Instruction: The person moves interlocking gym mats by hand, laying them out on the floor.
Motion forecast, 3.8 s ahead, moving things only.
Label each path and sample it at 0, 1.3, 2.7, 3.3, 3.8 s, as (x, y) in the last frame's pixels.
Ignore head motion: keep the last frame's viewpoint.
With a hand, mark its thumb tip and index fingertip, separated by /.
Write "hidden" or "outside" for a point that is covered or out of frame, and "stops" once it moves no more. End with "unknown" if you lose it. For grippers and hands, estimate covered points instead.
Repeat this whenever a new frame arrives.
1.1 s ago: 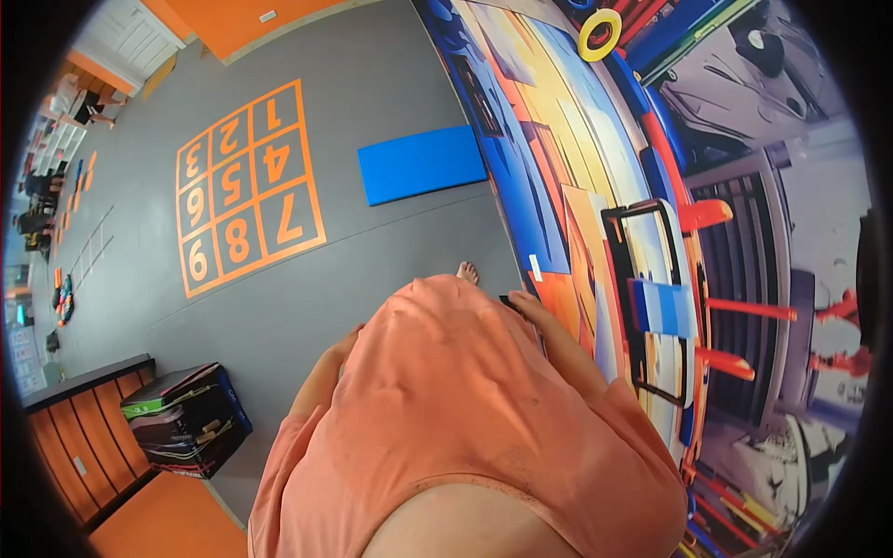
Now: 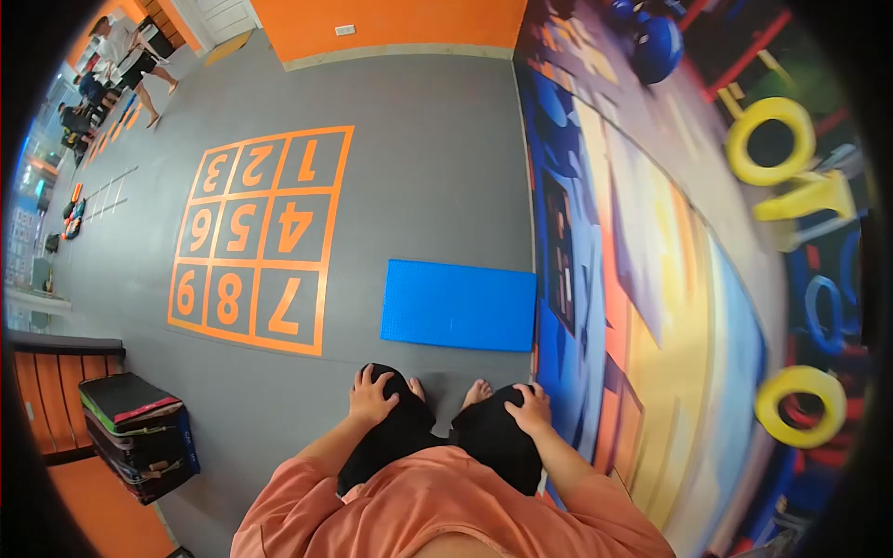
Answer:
blue foam gym mat: (459, 306) (458, 306) (447, 325) (427, 378) (359, 515)
left hand: (401, 401)/(389, 374) (390, 331)/(376, 325) (341, 358)/(340, 351) (321, 420)/(322, 421) outside
right hand: (506, 409)/(518, 388) (515, 342)/(528, 340) (537, 355)/(544, 349) (545, 373)/(552, 373) (492, 421)/(498, 421)

